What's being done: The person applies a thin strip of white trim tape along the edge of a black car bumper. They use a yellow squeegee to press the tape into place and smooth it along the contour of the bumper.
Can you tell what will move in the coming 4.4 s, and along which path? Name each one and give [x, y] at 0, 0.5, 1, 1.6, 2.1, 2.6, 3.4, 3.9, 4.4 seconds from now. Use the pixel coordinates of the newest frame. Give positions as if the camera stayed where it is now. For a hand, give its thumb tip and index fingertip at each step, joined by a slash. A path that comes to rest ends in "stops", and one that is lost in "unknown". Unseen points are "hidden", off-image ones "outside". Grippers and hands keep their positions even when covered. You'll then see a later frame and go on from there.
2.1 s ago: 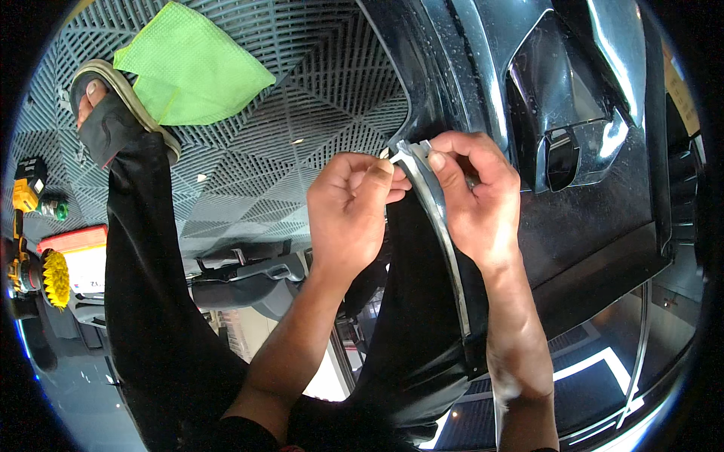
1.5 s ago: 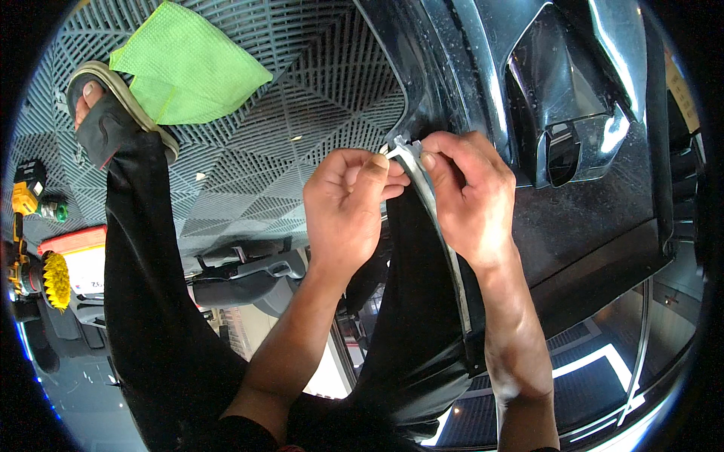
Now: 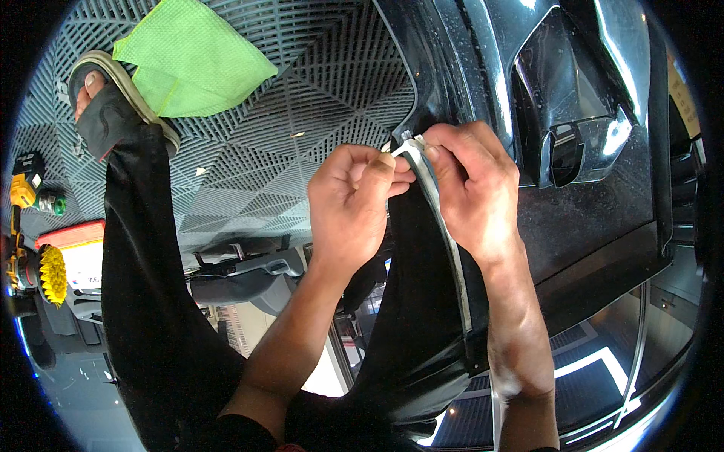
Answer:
small metal razor blade: [417, 141] [416, 140] [421, 144] [417, 142] [423, 149] [467, 139] [423, 145] stops
left hand: [384, 153]/[389, 159] [386, 156]/[390, 162] [383, 159]/[388, 159] [381, 156]/[387, 159] [377, 161]/[387, 163] [414, 132]/[394, 154] [395, 146]/[393, 169] stops
right hand: [432, 149]/[429, 136] [433, 146]/[430, 134] [437, 154]/[431, 138] [432, 148]/[432, 135] [439, 157]/[434, 141] [473, 145]/[474, 129] [438, 151]/[434, 136] stops

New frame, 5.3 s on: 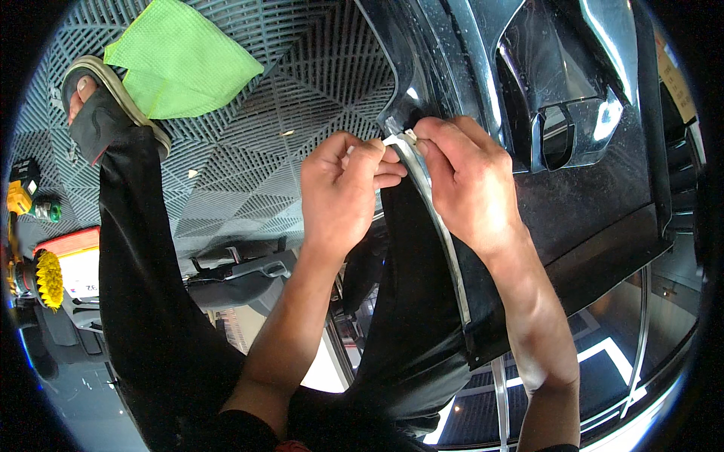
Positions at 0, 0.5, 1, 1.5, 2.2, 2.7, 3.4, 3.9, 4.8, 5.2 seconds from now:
small metal razor blade: [409, 136] [444, 139] hidden hidden hidden hidden hidden [593, 282] [652, 195] [668, 123]
right hand: [427, 143]/[421, 128] [465, 148]/[463, 127] unknown

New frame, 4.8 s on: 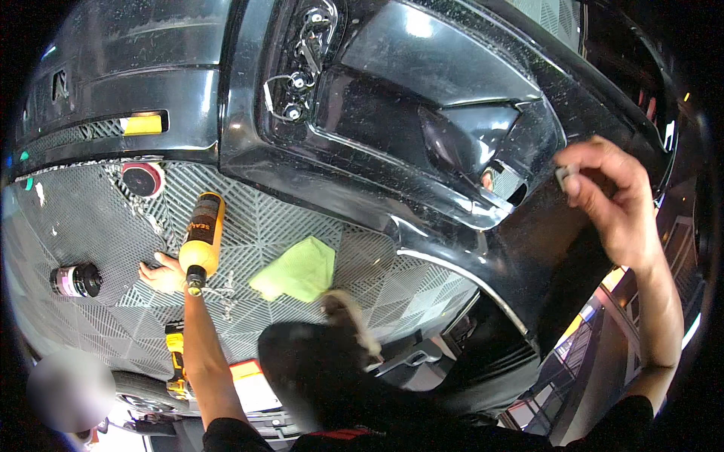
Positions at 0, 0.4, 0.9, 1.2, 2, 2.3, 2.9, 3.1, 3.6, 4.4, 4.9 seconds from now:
small metal razor blade: [565, 176] [543, 97] [498, 152] [458, 196] [447, 178] [436, 212] [419, 241] [417, 243] [415, 244] [421, 243] [424, 245]
left hand: [155, 249]/[139, 264] [151, 248]/[136, 265] [147, 243]/[130, 253] [151, 237]/[133, 251] [399, 248]/[404, 238] [404, 255]/[405, 250] [402, 261]/[400, 256] [404, 263]/[402, 257] stops
right hand: [565, 183]/[559, 165] [547, 122]/[542, 104] [456, 110]/[464, 90] [470, 211]/[465, 195] [462, 183]/[457, 175] [441, 214]/[443, 208] [427, 245]/[424, 236] [425, 245]/[420, 237] [423, 243]/[421, 238] [434, 243]/[428, 240] [434, 246]/[425, 240]

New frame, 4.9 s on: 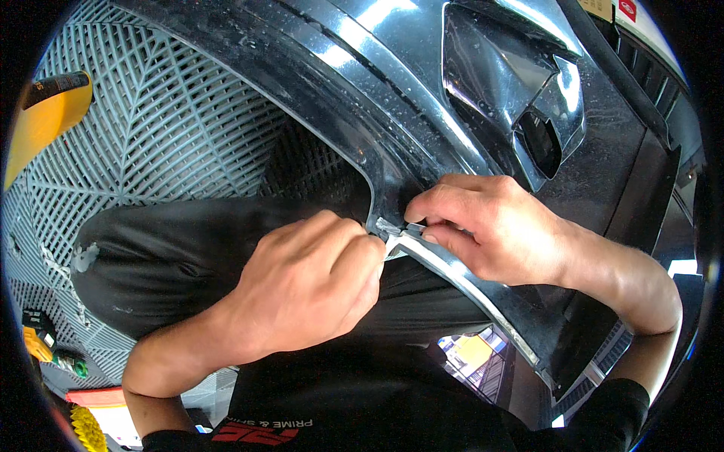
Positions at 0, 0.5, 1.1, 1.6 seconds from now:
left hand: [371, 270]/[368, 257] [370, 277]/[378, 271] [374, 278]/[376, 266] [377, 284]/[377, 274]
right hand: [431, 233]/[420, 219] [416, 229]/[407, 213] [429, 228]/[429, 224] [428, 229]/[427, 217]

